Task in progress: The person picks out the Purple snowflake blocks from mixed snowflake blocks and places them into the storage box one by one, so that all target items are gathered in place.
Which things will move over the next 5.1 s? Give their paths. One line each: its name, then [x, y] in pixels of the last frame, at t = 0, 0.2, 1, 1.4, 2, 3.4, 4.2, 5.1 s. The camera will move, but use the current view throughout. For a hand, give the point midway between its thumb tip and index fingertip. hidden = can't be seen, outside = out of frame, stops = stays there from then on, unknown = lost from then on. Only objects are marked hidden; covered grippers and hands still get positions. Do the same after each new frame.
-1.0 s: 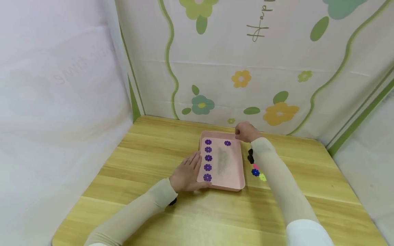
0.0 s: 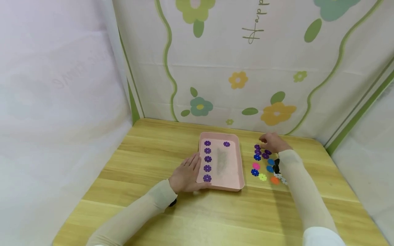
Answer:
purple snowflake block: [257, 147] [257, 147] [258, 149] [260, 147] [251, 143] [229, 150] stops
right hand: [261, 144] [259, 145] [258, 150] [263, 146] [255, 142] [230, 148] [248, 148] [258, 154]

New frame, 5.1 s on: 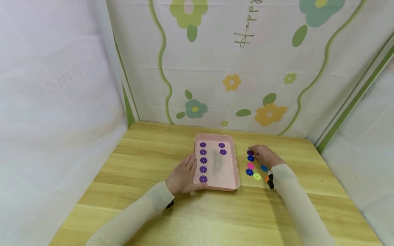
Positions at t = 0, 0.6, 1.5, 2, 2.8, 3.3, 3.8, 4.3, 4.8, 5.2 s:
purple snowflake block: [250, 152] [247, 154] [245, 154] [242, 149] [224, 153] [224, 158] stops
right hand: [252, 153] [250, 154] [245, 155] [244, 149] [224, 151] [224, 156] [226, 153] [244, 150] [262, 149] [266, 151]

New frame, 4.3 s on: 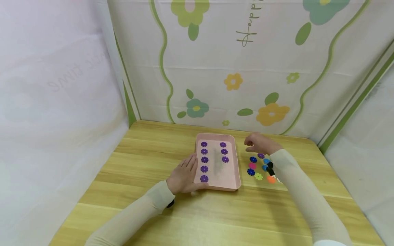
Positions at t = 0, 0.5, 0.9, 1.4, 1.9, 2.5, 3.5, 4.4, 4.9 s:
purple snowflake block: [263, 152] [263, 152] [263, 152] [264, 152] [265, 153] [265, 152] [236, 156] [227, 166] [226, 169]
right hand: [245, 150] [264, 149] [268, 152] [265, 154] [266, 156] [268, 152] [238, 154] [227, 164] [226, 164]

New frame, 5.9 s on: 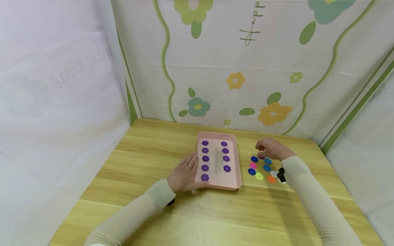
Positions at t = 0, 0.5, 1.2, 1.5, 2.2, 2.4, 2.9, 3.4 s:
purple snowflake block: [261, 156] [261, 156] [262, 156] [261, 159] [257, 166] [253, 167] [237, 168] [229, 175]
right hand: [258, 154] [262, 156] [261, 159] [262, 161] [260, 165] [255, 166] [239, 167] [228, 174]

